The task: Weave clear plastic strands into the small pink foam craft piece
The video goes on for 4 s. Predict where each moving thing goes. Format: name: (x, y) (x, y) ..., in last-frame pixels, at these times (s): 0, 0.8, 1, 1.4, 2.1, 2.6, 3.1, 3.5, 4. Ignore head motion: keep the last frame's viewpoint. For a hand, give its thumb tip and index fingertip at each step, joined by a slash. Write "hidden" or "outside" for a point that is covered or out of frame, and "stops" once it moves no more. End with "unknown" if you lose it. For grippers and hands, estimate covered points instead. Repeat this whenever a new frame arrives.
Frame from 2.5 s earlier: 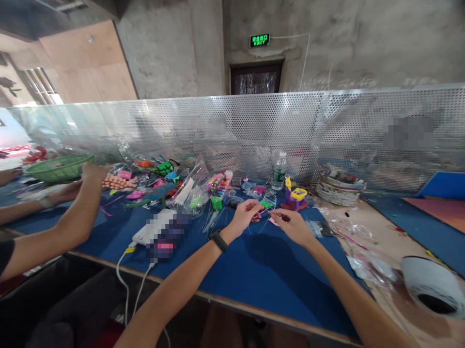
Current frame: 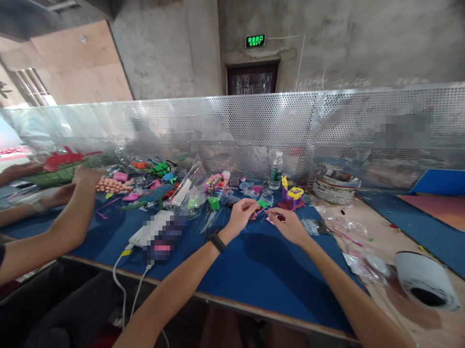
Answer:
left hand: (259, 204)/(257, 205) (260, 204)/(258, 205) (260, 205)/(258, 205) (260, 205)/(257, 207) (262, 206)/(258, 209) (263, 211)/(260, 212) (261, 213)/(259, 214) (261, 211)/(259, 214) (262, 212)/(267, 215)
right hand: (268, 214)/(264, 215) (268, 214)/(263, 215) (268, 214)/(264, 214) (268, 214)/(264, 218) (281, 205)/(276, 204) (274, 205)/(263, 211) (264, 215)/(261, 214) (260, 214)/(263, 222) (264, 212)/(263, 219)

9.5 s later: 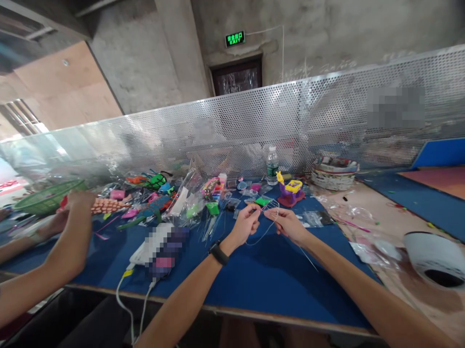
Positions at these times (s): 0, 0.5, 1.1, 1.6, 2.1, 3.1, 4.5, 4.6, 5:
left hand: (263, 209)/(259, 212) (261, 213)/(257, 212) (262, 210)/(264, 216) (254, 205)/(258, 207) (256, 204)/(255, 207) (255, 207)/(253, 205) (255, 208)/(252, 206) (255, 207)/(251, 206) (259, 208)/(263, 207)

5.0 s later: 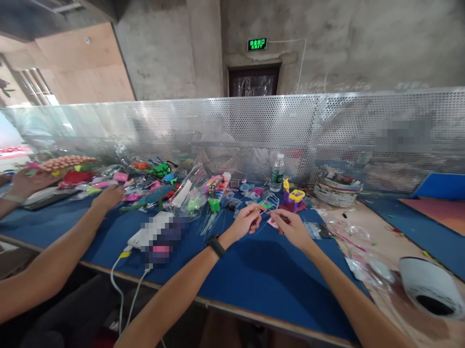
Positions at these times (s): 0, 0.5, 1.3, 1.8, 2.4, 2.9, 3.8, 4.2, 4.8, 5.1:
small pink craft piece with clear plastic strands: (267, 209) (269, 212) (271, 224) (269, 218) (266, 210) stops
left hand: (263, 211)/(266, 211) (265, 210)/(268, 215) (264, 219)/(266, 225) (265, 217)/(263, 222) (261, 210)/(263, 213) (261, 209)/(260, 213) (264, 211)/(264, 213) (267, 214)/(264, 214) (265, 210)/(264, 219) (264, 210)/(263, 214)
right hand: (271, 214)/(268, 216) (280, 206)/(273, 204) (277, 235)/(265, 216) (272, 231)/(267, 214) (271, 218)/(266, 219) (270, 220)/(265, 218) (271, 216)/(268, 220) stops

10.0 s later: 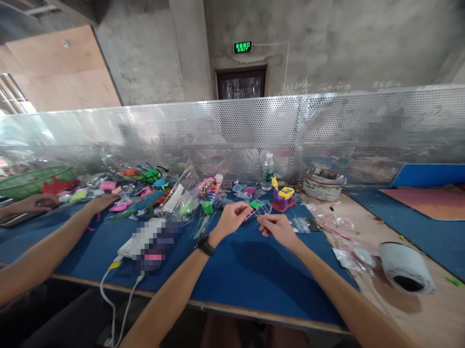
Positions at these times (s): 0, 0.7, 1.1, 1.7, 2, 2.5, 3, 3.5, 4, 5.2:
left hand: (253, 208)/(254, 212) (251, 215)/(251, 220) (253, 213)/(249, 222) (254, 211)/(253, 216) (251, 213)/(255, 216) (250, 215)/(255, 216) (253, 209)/(255, 212) (257, 209)/(258, 215) (256, 208)/(259, 212) (253, 210)/(253, 212)
right hand: (258, 218)/(257, 224) (255, 221)/(258, 232) (255, 221)/(257, 231) (255, 222)/(259, 234) (255, 222)/(259, 232) (254, 223)/(259, 233) (260, 216)/(262, 226) (261, 215)/(262, 226) (262, 217)/(258, 221) (264, 214)/(262, 216)

